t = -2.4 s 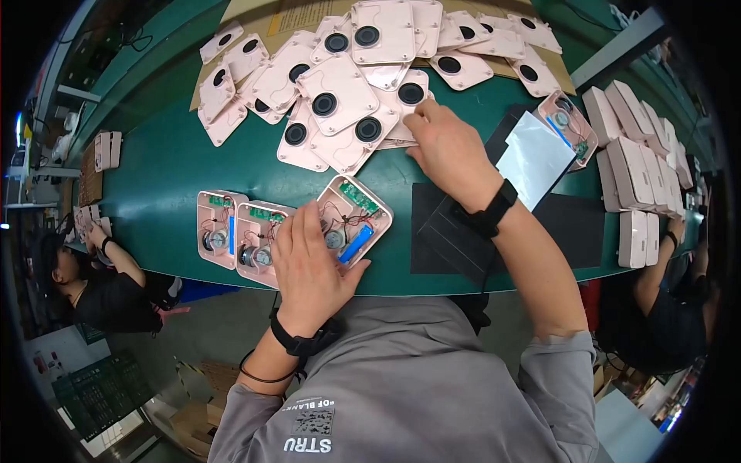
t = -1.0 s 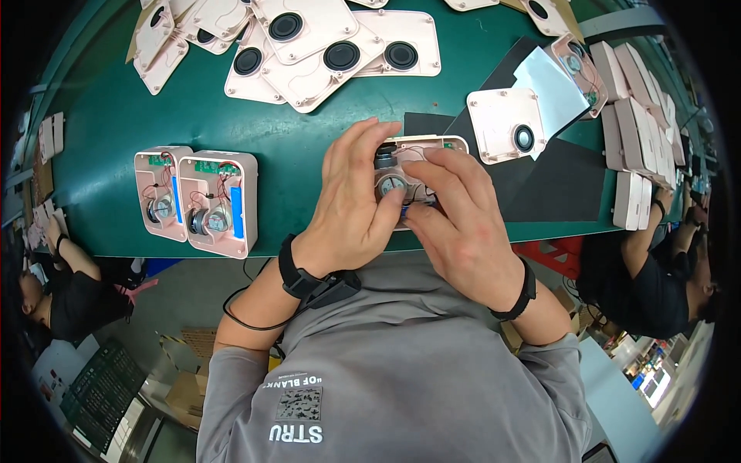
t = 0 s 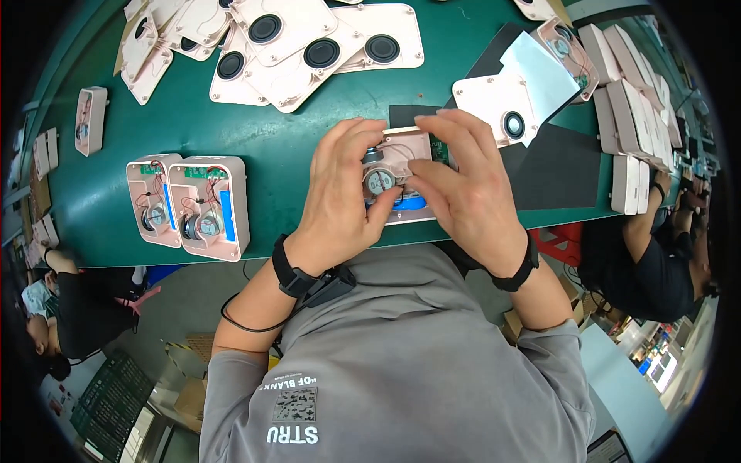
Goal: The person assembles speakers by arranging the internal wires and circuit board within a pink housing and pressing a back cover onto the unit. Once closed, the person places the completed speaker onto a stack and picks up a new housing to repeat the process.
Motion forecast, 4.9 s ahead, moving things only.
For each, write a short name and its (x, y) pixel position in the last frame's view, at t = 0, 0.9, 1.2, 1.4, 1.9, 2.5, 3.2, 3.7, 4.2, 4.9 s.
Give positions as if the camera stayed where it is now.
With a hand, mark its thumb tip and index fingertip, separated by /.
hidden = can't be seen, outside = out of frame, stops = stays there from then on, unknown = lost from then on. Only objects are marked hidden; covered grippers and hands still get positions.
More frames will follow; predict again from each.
pink speaker housing: (399, 176) (405, 175) (406, 171) (405, 172) (402, 173) (406, 174) (404, 175) (396, 168) (392, 146) (398, 164)
pink back cover: (496, 111) (496, 111) (496, 111) (496, 111) (494, 110) (537, 189) (532, 164) (434, 242) (396, 172) (400, 169)
left hand: (389, 187)/(382, 130) (391, 183)/(400, 144) (391, 182)/(404, 152) (393, 183)/(413, 166) (385, 183)/(406, 164) (385, 180)/(377, 122) (403, 196)/(370, 117) (381, 253)/(373, 238) (338, 185)/(334, 194) (346, 179)/(335, 178)
right hand: (423, 182)/(423, 167) (422, 183)/(423, 166) (445, 192)/(444, 180) (435, 182)/(436, 172) (505, 149)/(510, 128) (561, 152)/(552, 158) (548, 152)/(543, 130) (449, 236)/(447, 210) (456, 163)/(449, 148) (452, 143)/(455, 138)

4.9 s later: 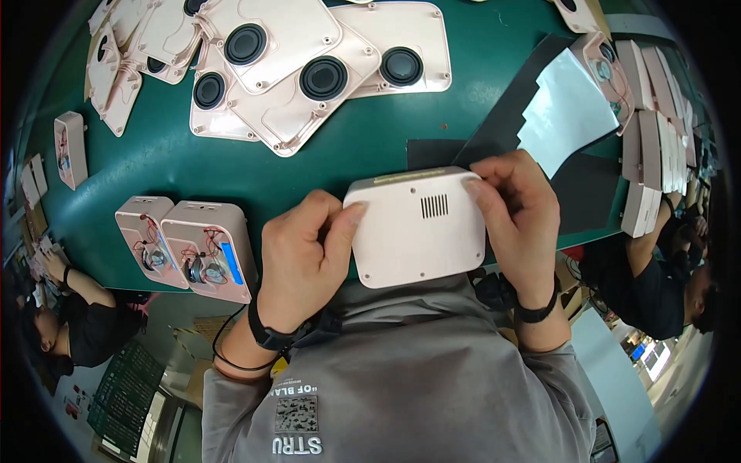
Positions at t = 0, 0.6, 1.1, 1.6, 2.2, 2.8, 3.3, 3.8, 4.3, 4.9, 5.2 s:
pink speaker housing: (413, 214) (405, 214) (404, 207) (482, 248) (651, 207) (658, 219) (658, 219) (658, 219) (658, 219) (658, 219) hidden
pink back cover: (417, 231) (410, 225) (410, 219) (500, 254) (657, 208) (667, 221) (667, 221) (667, 221) (667, 221) (667, 221) hidden
pink speaker housing: (207, 249) (207, 249) (207, 249) (207, 249) (211, 229) (259, 231) (380, 207) (398, 221) (402, 212) stops
pink back cover: (309, 94) (309, 94) (309, 94) (309, 94) (309, 94) (305, 97) (528, 122) (520, 148) stops
right hand: (472, 181)/(475, 173) (443, 210)/(454, 210) (420, 197)/(440, 197) (504, 233)/(499, 220) (662, 226)/(644, 222) (359, 83)/(332, 45) (536, 160)/(547, 143) (402, 234)/(423, 215) (405, 237)/(410, 230) (420, 235)/(415, 219) (422, 209)/(420, 190)

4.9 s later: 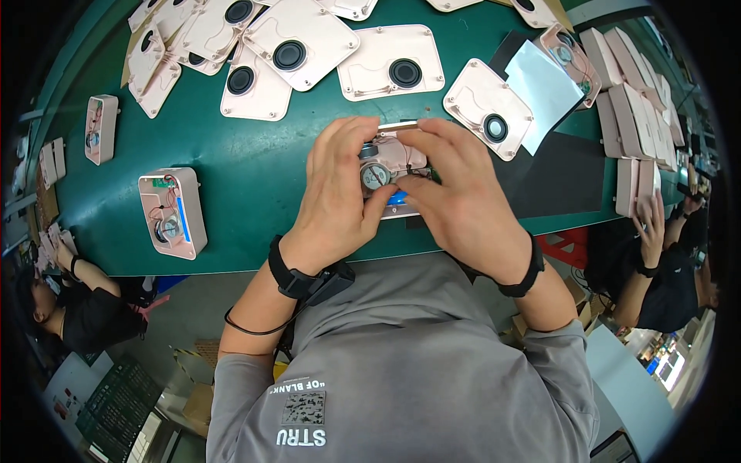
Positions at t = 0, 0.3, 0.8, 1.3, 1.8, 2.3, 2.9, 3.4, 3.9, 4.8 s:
pink back cover: (489, 109) (489, 109) (489, 109) (489, 109) (489, 109) (489, 109) (489, 109) (489, 109) (493, 108) (483, 184)
left hand: (383, 186)/(379, 126) (383, 183)/(382, 135) (385, 179)/(407, 158) (388, 181)/(407, 164) (388, 180)/(407, 162) (386, 181)/(409, 162) (387, 179)/(414, 160) (386, 179)/(411, 162) (383, 180)/(386, 121) (378, 205)/(339, 128)
right hand: (416, 203)/(410, 185) (416, 180)/(412, 160) (456, 203)/(450, 180) (468, 196)/(458, 185) (429, 190)/(421, 177) (429, 193)/(424, 177) (428, 207)/(425, 180) (424, 210)/(426, 175) (501, 123)/(510, 112) (529, 168)/(512, 137)

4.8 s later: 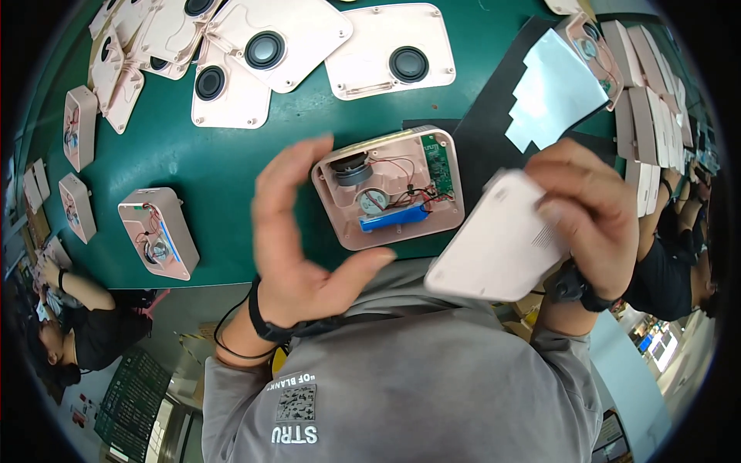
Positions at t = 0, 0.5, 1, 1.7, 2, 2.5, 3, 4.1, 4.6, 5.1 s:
pink speaker housing: (389, 188) (389, 188) (386, 171) (392, 187) (367, 184) (387, 188) (644, 183) (658, 190) stops
pink back cover: (500, 240) (389, 213) (372, 184) (399, 187) (377, 188) (378, 180) (663, 198) (667, 191) stops
pink speaker housing: (159, 233) (159, 233) (159, 233) (159, 233) (159, 233) (159, 233) (153, 244) (349, 173) (390, 179) (383, 181)
pink back cover: (389, 51) (389, 51) (389, 51) (389, 51) (389, 51) (389, 51) (389, 51) (400, 57) (509, 137) (511, 132)
left hand: (376, 226)/(326, 150) (338, 243)/(337, 244) (326, 205)/(329, 219) (414, 236)/(410, 159) (393, 247)/(387, 164) (386, 237)/(377, 155) (231, 235)/(133, 226) (347, 219)/(293, 150) (394, 230)/(333, 136) (331, 179)/(331, 162)
right hand: (549, 198)/(533, 158) (473, 203)/(457, 181) (449, 158)/(439, 137) (434, 137)/(436, 126) (391, 164)/(417, 166) (392, 183)/(414, 172) (662, 209)/(646, 204) (418, 91)/(424, 83) (500, 129)/(508, 116) (394, 175)/(388, 156)

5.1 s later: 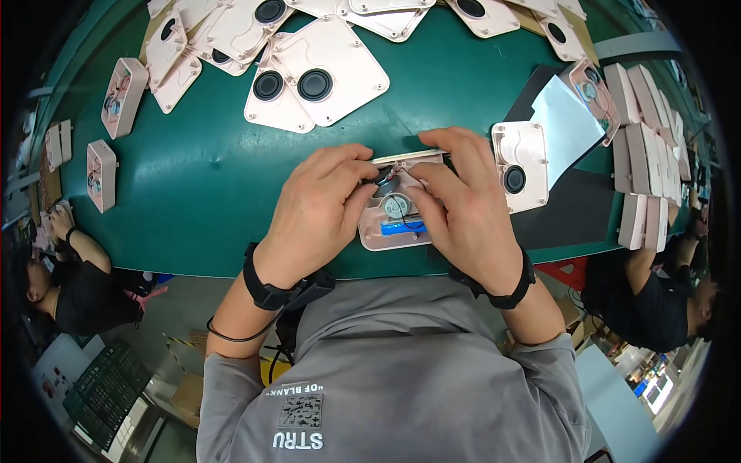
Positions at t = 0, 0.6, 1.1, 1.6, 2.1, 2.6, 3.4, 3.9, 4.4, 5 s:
pink speaker housing: (408, 199) (403, 204) (400, 207) (394, 208) (394, 210) (393, 207) (407, 204) stops
left hand: (365, 189)/(368, 173) (368, 182)/(370, 171) (370, 182)/(368, 172) (372, 175)/(368, 168) (370, 176)/(373, 166) (372, 168)/(375, 160) (421, 242)/(372, 150) (425, 253)/(376, 154) (424, 263)/(371, 146) (410, 211)/(396, 143)
right hand: (420, 191)/(417, 174) (409, 192)/(413, 177) (405, 186)/(410, 174) (403, 182)/(408, 172) (400, 179)/(406, 173) (398, 175)/(404, 169) (395, 169)/(406, 157) (393, 169)/(406, 159) (407, 185)/(422, 172) (422, 233)/(424, 223)

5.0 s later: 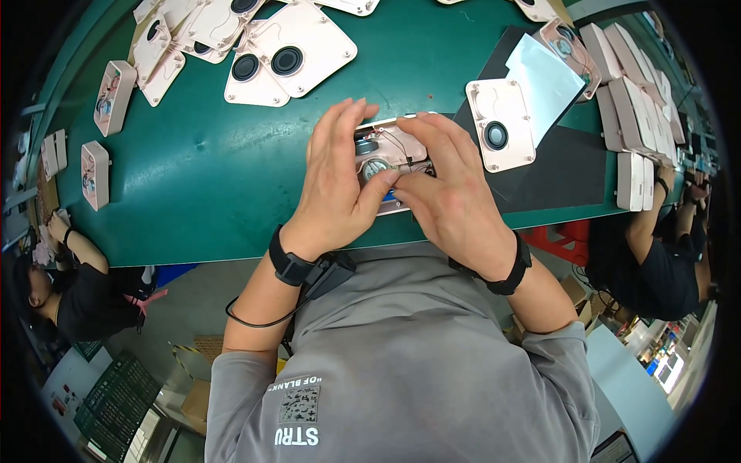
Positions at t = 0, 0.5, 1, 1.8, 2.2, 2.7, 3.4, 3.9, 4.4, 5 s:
pink speaker housing: (391, 167) (394, 167) (394, 166) (403, 165) (404, 166) (403, 165) (403, 164) (403, 166) (405, 168) (388, 142)
pink back cover: (500, 124) (500, 124) (500, 124) (500, 124) (500, 124) (500, 124) (500, 124) (500, 124) (509, 129) (418, 215)
left hand: (391, 174)/(368, 105) (386, 179)/(374, 120) (382, 180)/(381, 132) (386, 181)/(399, 166) (384, 182)/(405, 168) unknown
right hand: (405, 195)/(405, 183) (413, 174)/(409, 156) (415, 173)/(409, 157) (466, 208)/(451, 188) (461, 195)/(454, 186) (429, 177)/(425, 171) (429, 189)/(422, 174) (420, 181)/(417, 170) (515, 120)/(516, 120) (491, 157)/(471, 173)

